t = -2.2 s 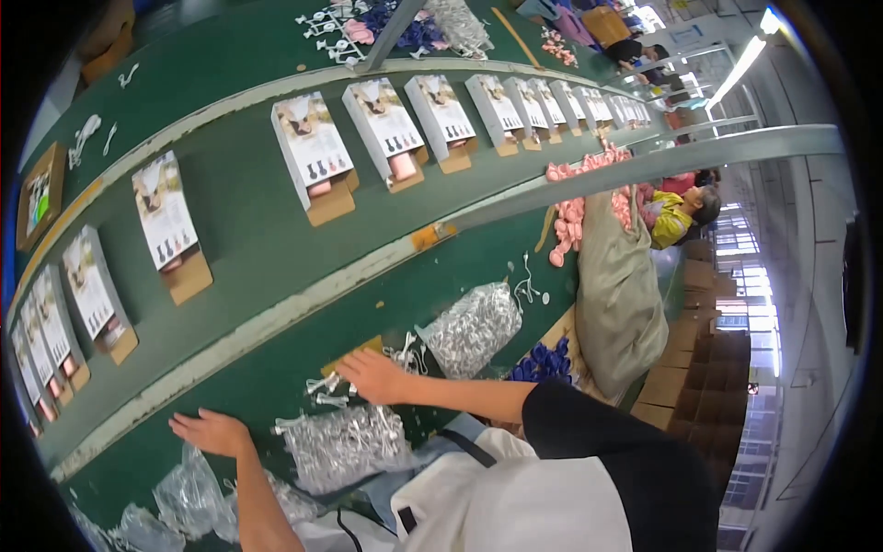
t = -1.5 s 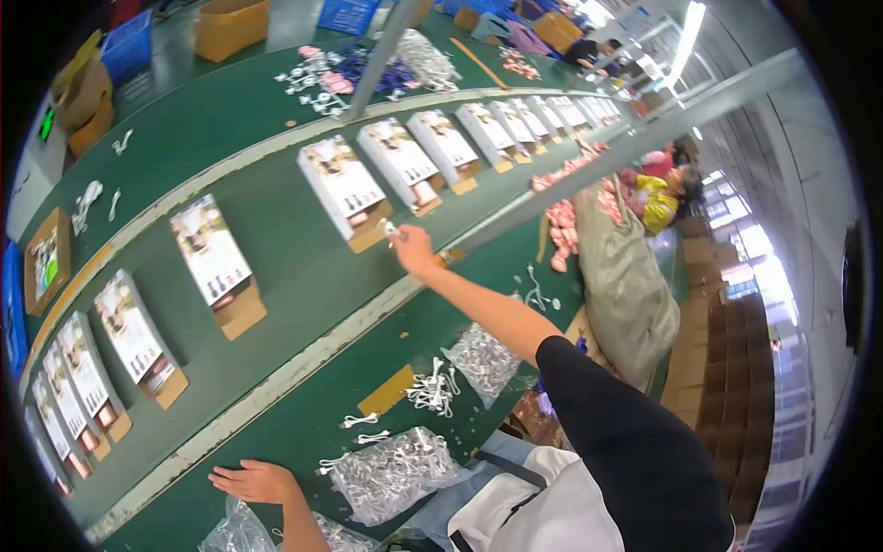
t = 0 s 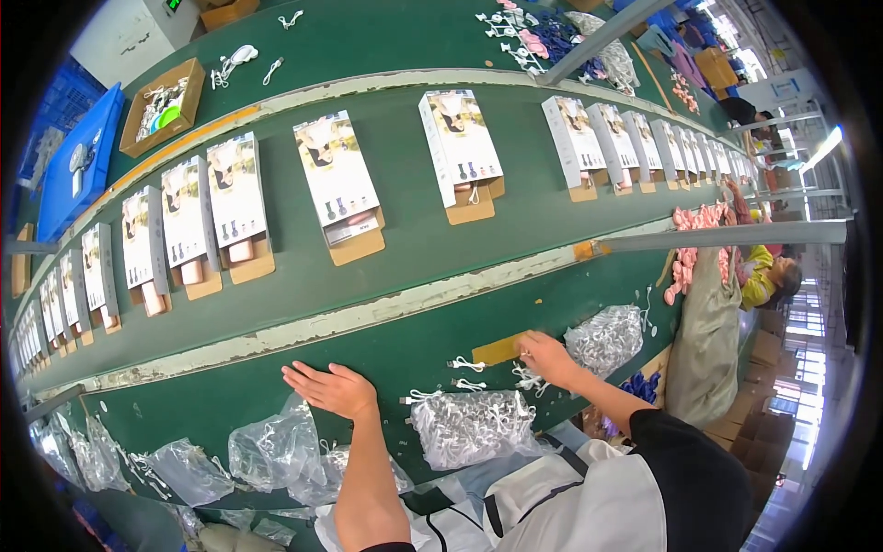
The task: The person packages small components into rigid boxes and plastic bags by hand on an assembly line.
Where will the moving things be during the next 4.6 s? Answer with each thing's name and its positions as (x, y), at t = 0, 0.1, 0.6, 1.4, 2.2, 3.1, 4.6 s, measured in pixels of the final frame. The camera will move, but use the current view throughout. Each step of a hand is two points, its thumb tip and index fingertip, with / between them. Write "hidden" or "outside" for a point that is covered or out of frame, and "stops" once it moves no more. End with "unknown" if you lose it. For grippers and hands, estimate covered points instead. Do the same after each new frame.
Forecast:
coiled white cable: hidden (510, 342) (410, 330) (365, 341) (304, 271) (323, 272) (312, 344)
coiled white cable: hidden hidden (425, 345) (405, 355) stops
left hand: (328, 366)/(294, 362) (322, 366)/(289, 363) (304, 370)/(272, 366) (280, 370)/(247, 366) (281, 373)/(254, 365) (264, 382)/(240, 378) (251, 385)/(219, 384)
right hand: (525, 357)/(520, 348) (510, 346)/(505, 338) (433, 323)/(435, 317) (388, 328)/(369, 320) (316, 264)/(310, 262) (341, 261)/(337, 259) (331, 341)/(326, 339)

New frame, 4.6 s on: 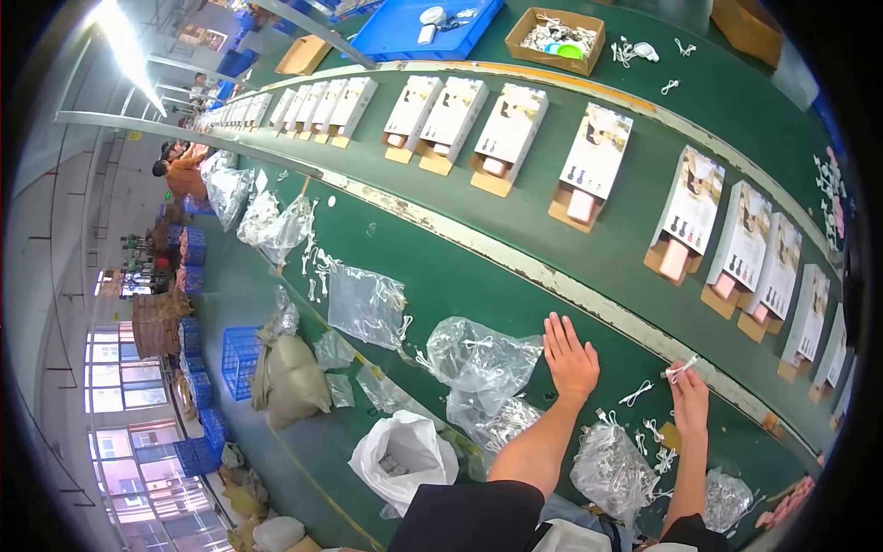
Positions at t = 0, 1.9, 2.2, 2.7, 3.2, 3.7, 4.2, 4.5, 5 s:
coiled white cable: (680, 368) (791, 328) (789, 336) (789, 336) hidden hidden hidden hidden hidden
coiled white cable: (653, 431) (653, 431) (613, 389) (757, 307) hidden hidden hidden hidden hidden
coiled white cable: hidden (664, 438) (664, 438) (664, 438) (596, 413) (692, 283) hidden hidden hidden
coiled white cable: hidden (579, 428) (579, 428) (579, 428) (579, 428) (579, 428) (579, 428) (578, 402) (580, 208)
left hand: (588, 343)/(564, 317) (541, 312)/(520, 289) (526, 305)/(504, 283) (508, 293)/(485, 271) (488, 285)/(466, 265) (470, 276)/(450, 256) (457, 268)/(438, 249) unknown
right hand: (681, 373)/(676, 366) (787, 333)/(795, 341) (636, 408)/(654, 394) (749, 320)/(754, 331) (600, 424)/(599, 412) (699, 297)/(697, 302) (569, 403)/(586, 388) (565, 393)/(573, 384) (581, 256)/(604, 249)

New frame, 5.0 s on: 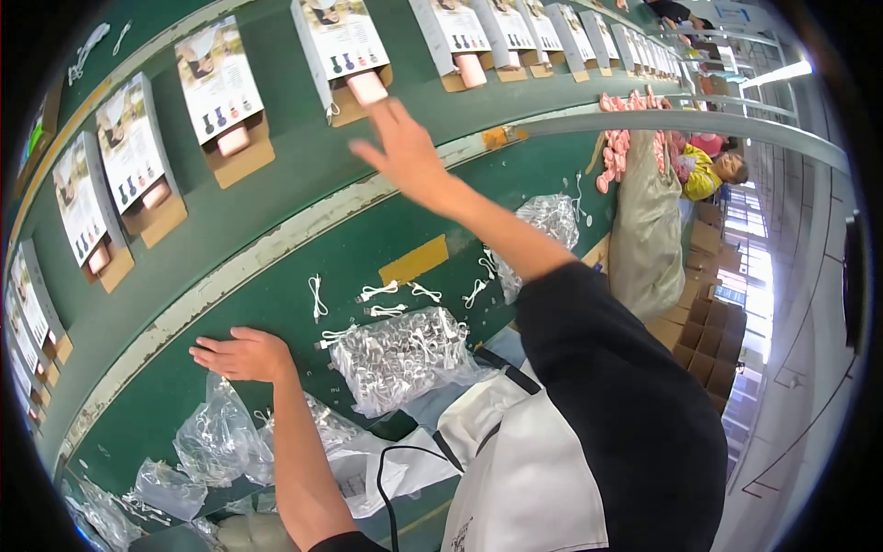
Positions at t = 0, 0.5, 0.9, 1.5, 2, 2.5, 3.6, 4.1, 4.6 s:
coiled white cable: (378, 290) (341, 250) (314, 103) (314, 103) (314, 103) (314, 103) hidden hidden hidden
coiled white cable: (388, 310) (388, 310) (388, 310) (286, 350) (173, 208) (250, 182) (250, 182) hidden hidden
coiled white cable: (317, 298) (317, 298) (317, 298) (317, 298) (317, 298) (168, 226) hidden hidden hidden
coiled white cable: (426, 293) (426, 293) (426, 293) (426, 293) (426, 293) (426, 293) (382, 281) (364, 300) (425, 203)
left hand: (229, 328)/(197, 338) (216, 339)/(186, 351) (208, 345)/(178, 355) (200, 358)/(170, 370) (272, 351)/(259, 351) (177, 242)/(169, 252) (268, 387)/(263, 380) (337, 506)/(333, 501) (400, 475)/(399, 468)
right hand: (355, 159)/(369, 134) (358, 273)/(359, 256) (292, 227)/(306, 200) (324, 330)/(319, 316) (203, 208)/(194, 206) (367, 288)/(349, 279) (420, 359)/(415, 342) (395, 378)/(388, 359) (455, 332)/(465, 320)

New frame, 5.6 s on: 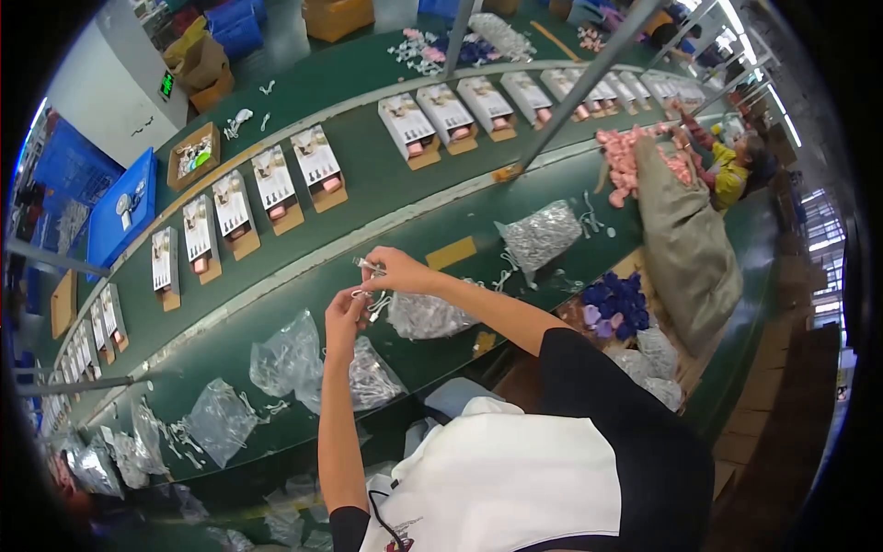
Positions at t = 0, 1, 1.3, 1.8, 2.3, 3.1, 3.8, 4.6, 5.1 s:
clear bag of white cables: (428, 312) (428, 312) (428, 312) (428, 312) (428, 312) (428, 312) (315, 348) (164, 406) (152, 425)
coiled white cable: (368, 266) (357, 182) hidden hidden hidden hidden hidden hidden hidden
coiled white cable: (360, 294) (303, 212) (310, 199) (317, 188) (317, 188) (317, 188) (317, 188) hidden hidden
coiled white cable: (378, 305) (385, 252) (375, 254) (374, 258) (266, 266) (269, 216) hidden hidden hidden
coiled white cable: hidden hidden hidden hidden (258, 275) (230, 251) (230, 251) (230, 251) hidden
left hand: (362, 294)/(365, 289) (299, 214)/(297, 213) (318, 211)/(313, 215) (307, 198)/(312, 206) (273, 273)/(276, 273) (325, 378)/(321, 333) (286, 386)/(275, 353) (172, 439)/(167, 432) (178, 416)/(173, 411)
right hand: (368, 287)/(371, 276) (352, 189)/(357, 194) (377, 268)/(388, 260) (377, 269)/(382, 265) (268, 269)/(281, 278) (274, 210)/(273, 221) (347, 340)/(355, 317) (186, 403)/(176, 394) (176, 404)/(176, 398)

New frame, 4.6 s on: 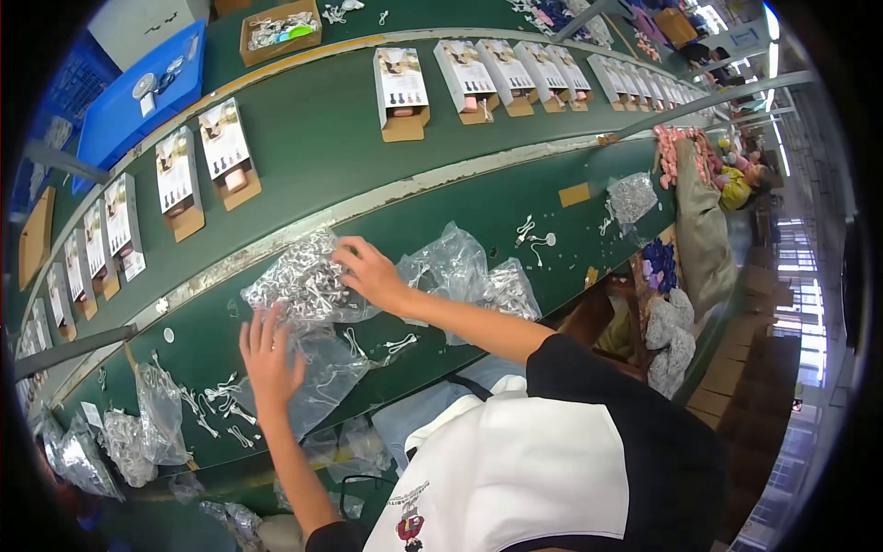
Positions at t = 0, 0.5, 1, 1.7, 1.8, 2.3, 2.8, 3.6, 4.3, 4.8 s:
clear bag of white cables: (306, 280) (258, 355) stops
coiled white cable: hidden (355, 267) (419, 127) hidden hidden hidden hidden hidden hidden hidden
coiled white cable: hidden hidden (270, 228) (279, 163) (279, 164) (298, 141) hidden hidden hidden hidden
coiled white cable: hidden hidden hidden hidden hidden hidden hidden (315, 309) (298, 146) (288, 133)
left hand: (288, 347)/(287, 332) (310, 304)/(303, 296) (280, 234)/(266, 236) (289, 150)/(271, 149) (281, 155)/(267, 157) (322, 158)/(311, 157) (296, 314)/(295, 310) (275, 330)/(272, 322) (188, 268)/(194, 268) (204, 255)/(212, 248)
right hand: (343, 280)/(336, 261) (356, 271)/(360, 260) (416, 128)/(422, 130) (502, 230)/(498, 232) (516, 282)/(510, 282) (551, 296)/(543, 298) (507, 396)/(497, 395) (333, 317)/(332, 308) (311, 165)/(314, 170) (212, 233)/(223, 225)

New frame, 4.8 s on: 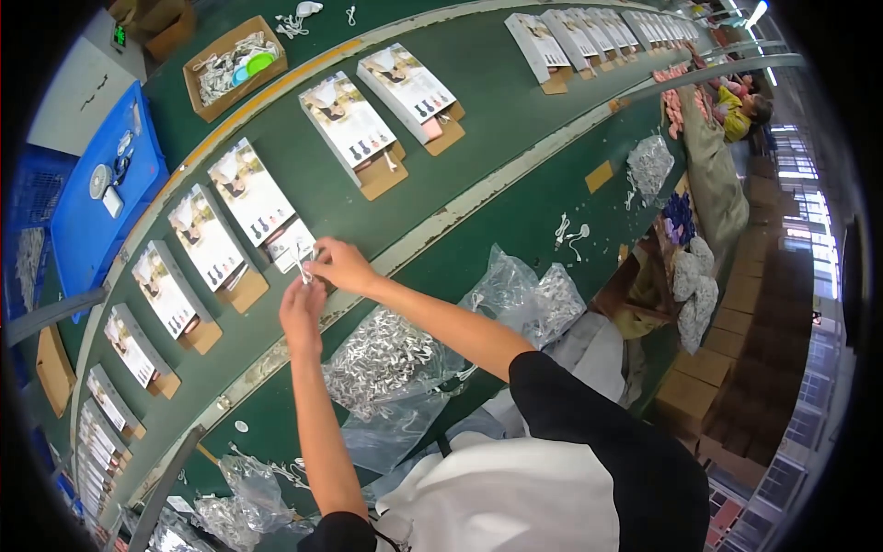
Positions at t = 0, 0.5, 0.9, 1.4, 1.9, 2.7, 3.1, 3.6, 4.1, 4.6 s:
coiled white cable: (304, 273) (244, 284) (233, 288) (233, 288) (233, 288) hidden hidden hidden hidden hidden
coiled white cable: (309, 254) (297, 217) hidden hidden hidden hidden hidden hidden hidden hidden
coiled white cable: hidden hidden hidden (362, 434) (213, 358) (224, 296) (207, 345) stops
coiled white cable: hidden hidden hidden hidden (253, 469) (152, 401) (149, 433) stops
coiled white cable: hidden hidden hidden hidden hidden hidden hidden (345, 396) (356, 418) (211, 328)
coiled white cable: hidden hidden hidden hidden hidden hidden hidden hidden (332, 418) (175, 437)
left hand: (302, 286)/(305, 276) (250, 295)/(251, 290) (365, 395)/(358, 384) (362, 393)/(362, 384) (265, 445)/(263, 438) (151, 423)/(148, 422) (329, 422)/(330, 413) (336, 406)/(332, 400) (334, 438)/(331, 432) (180, 452)/(178, 443)
right hand: (311, 265)/(317, 253) (302, 249)/(295, 236) (376, 376)/(366, 364) (402, 401)/(401, 395) (247, 341)/(249, 333) (228, 284)/(232, 280) (328, 401)/(328, 396) (346, 401)/(354, 398) (360, 422)/(373, 423) (221, 338)/(225, 339)

